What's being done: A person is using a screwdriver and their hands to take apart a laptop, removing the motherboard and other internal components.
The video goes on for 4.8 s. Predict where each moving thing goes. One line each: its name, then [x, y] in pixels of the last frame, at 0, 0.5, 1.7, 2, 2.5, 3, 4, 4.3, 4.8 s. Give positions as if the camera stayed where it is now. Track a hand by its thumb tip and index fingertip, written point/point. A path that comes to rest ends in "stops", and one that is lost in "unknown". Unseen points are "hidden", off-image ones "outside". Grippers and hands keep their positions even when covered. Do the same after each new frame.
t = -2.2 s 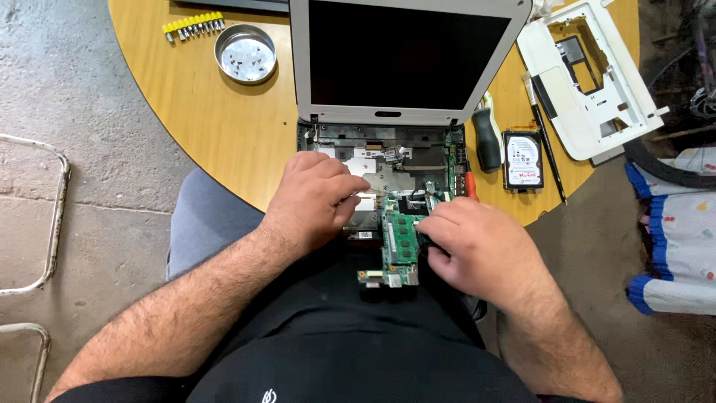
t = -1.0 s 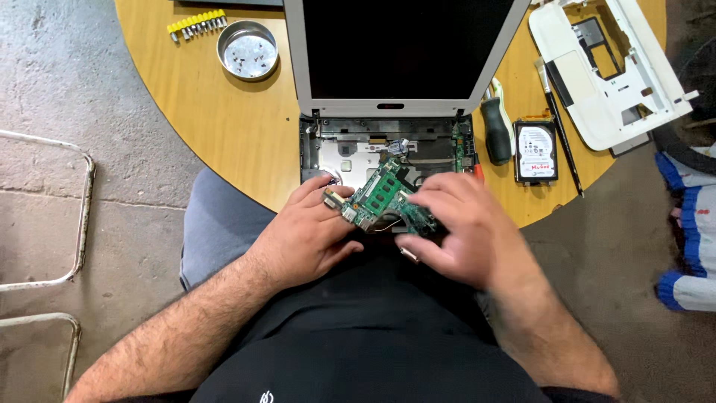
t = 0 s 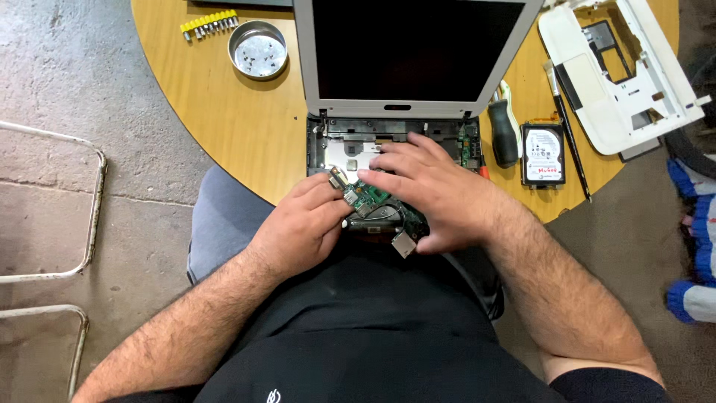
green laptop motherboard: [375, 201] [414, 182] [541, 188] [543, 188] [530, 189] [523, 191] [513, 189] [478, 194] [387, 191]
left hand: [337, 210]/[352, 209] [355, 217]/[357, 210] [386, 246]/[405, 216] [386, 219]/[405, 202] [393, 220]/[383, 221] [400, 199]/[407, 195] [361, 238]/[377, 212] [363, 246]/[375, 223] [350, 235]/[366, 231]
right hand: [418, 254]/[362, 173] [409, 256]/[401, 138] [524, 256]/[610, 147] [528, 253]/[612, 146] [510, 258]/[595, 145] [504, 260]/[588, 147] [485, 262]/[567, 140] [436, 267]/[486, 142] [376, 249]/[373, 149]

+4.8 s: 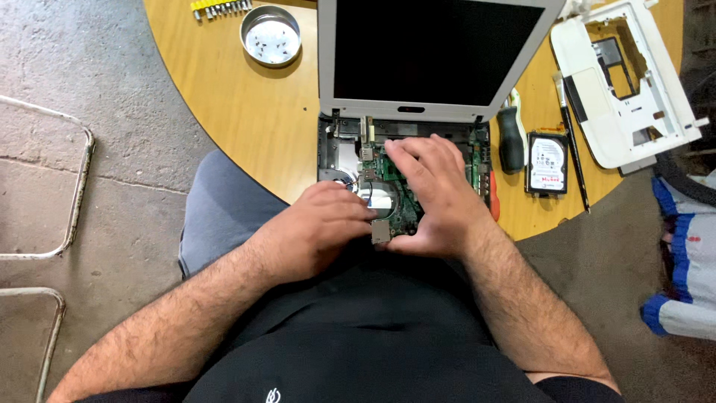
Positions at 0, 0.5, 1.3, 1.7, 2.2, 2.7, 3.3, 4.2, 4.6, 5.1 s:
green laptop motherboard: [397, 190] [407, 182] [393, 170] [388, 173] [384, 175] [378, 179] [375, 181] [377, 178] [365, 172] [355, 177]
left hand: [358, 233]/[374, 229] [369, 184]/[373, 182] [356, 240]/[355, 211] [357, 244]/[355, 215] [352, 242]/[350, 219] [326, 215]/[340, 204] [332, 216]/[336, 197] [328, 236]/[333, 176] [335, 240]/[332, 190] [332, 217]/[336, 196]
right hand: [381, 249]/[388, 147] [379, 242]/[411, 133] [375, 225]/[390, 133] [370, 227]/[383, 136] [377, 213]/[383, 147] [388, 222]/[373, 152] [394, 232]/[370, 155] [380, 188]/[380, 149] [365, 175]/[367, 144] [359, 175]/[355, 146]

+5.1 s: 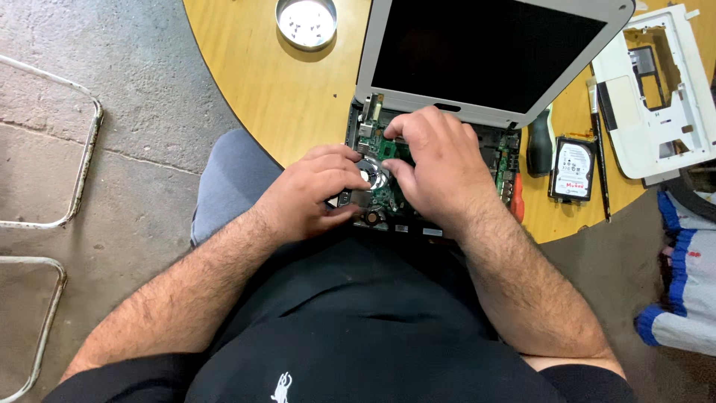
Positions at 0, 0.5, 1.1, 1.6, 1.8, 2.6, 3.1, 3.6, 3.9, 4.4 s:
green laptop motherboard: [386, 168] [401, 172] [407, 176] [403, 176] [406, 177] [411, 184] [406, 190] stops
left hand: [360, 207]/[367, 186] [361, 206]/[368, 190] [370, 208]/[370, 197] [367, 176]/[364, 152] [361, 165]/[369, 134] [374, 159]/[380, 147] [368, 170]/[372, 161] [362, 182]/[365, 170] [358, 140]/[357, 120] [355, 174]/[355, 142]
right hand: [389, 167]/[389, 136] [479, 177]/[473, 162] [440, 211]/[447, 186] [445, 206]/[442, 189] [445, 202]/[434, 191] [434, 232]/[436, 199] [432, 235]/[437, 207] [435, 237]/[440, 216] stops

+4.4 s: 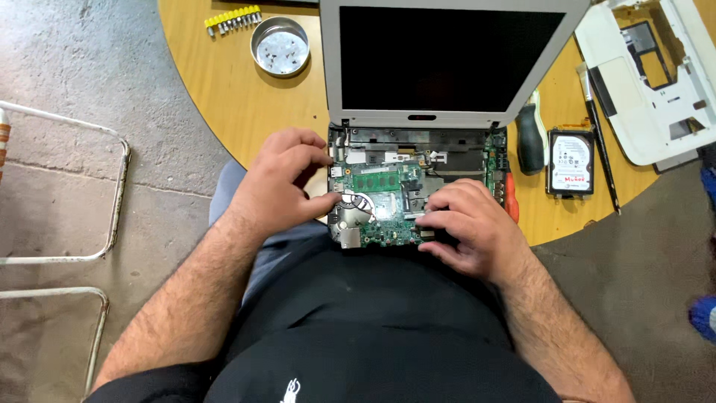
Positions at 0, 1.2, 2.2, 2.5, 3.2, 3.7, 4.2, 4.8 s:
green laptop motherboard: [384, 204] [378, 195] [366, 192] stops
left hand: [334, 193]/[329, 162] [338, 176]/[333, 152] [328, 176]/[321, 165] [326, 174]/[319, 164] [321, 168]/[318, 157] [328, 171]/[327, 155] [318, 173]/[319, 157] [318, 174]/[315, 163]
right hand: [418, 244]/[421, 223] [409, 237]/[408, 208] [399, 244]/[401, 220] [398, 240]/[400, 219] [396, 238]/[405, 197] [397, 238]/[412, 204] [393, 242]/[399, 194] [380, 239]/[386, 184]

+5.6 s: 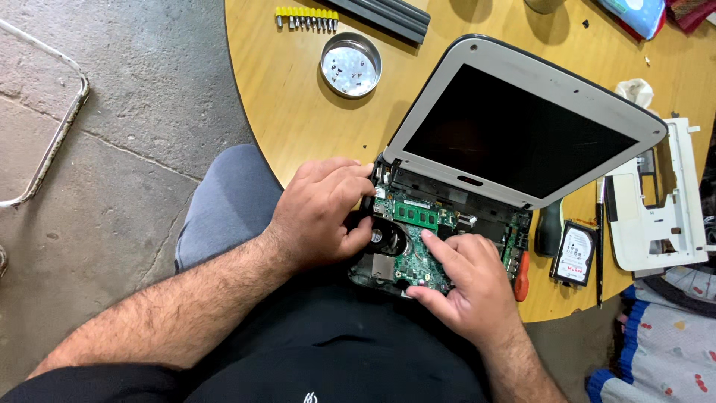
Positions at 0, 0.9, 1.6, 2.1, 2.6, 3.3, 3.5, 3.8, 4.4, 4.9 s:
left hand: [365, 218]/[370, 193] [362, 217]/[368, 193] [361, 216]/[369, 192] [358, 213]/[371, 185] [370, 167]/[365, 166] [374, 169]/[362, 168] [375, 168]/[362, 166] [369, 170]/[365, 169] stops
right hand: [408, 293]/[425, 233] [409, 291]/[427, 234] [404, 289]/[425, 231] [395, 286]/[420, 233] stops

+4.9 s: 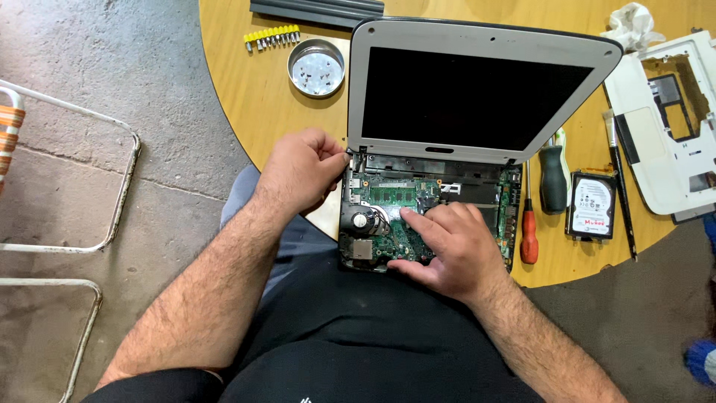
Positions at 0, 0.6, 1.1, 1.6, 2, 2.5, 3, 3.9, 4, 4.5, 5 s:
open white laptop: [439, 147] [435, 148] [437, 147] [437, 148] [436, 147] [435, 148] [437, 147] [430, 140] [430, 139] [426, 137] [428, 131]
left hand: [341, 162]/[341, 161] [340, 161]/[339, 157] [337, 175]/[338, 169] [341, 174]/[343, 166] [337, 181]/[340, 166] [339, 174]/[341, 169] [341, 176]/[342, 169] [338, 176]/[339, 169] [340, 177]/[339, 170] [332, 169]/[336, 171] [338, 161]/[342, 167]
right hand: [393, 261]/[403, 212] [391, 262]/[399, 213] [393, 264]/[399, 214] [392, 264]/[396, 217] [394, 266]/[398, 220] [392, 268]/[396, 224] [398, 268]/[400, 221] [405, 252]/[402, 213] [405, 254]/[401, 215] [403, 257]/[402, 213] [415, 243]/[411, 204]

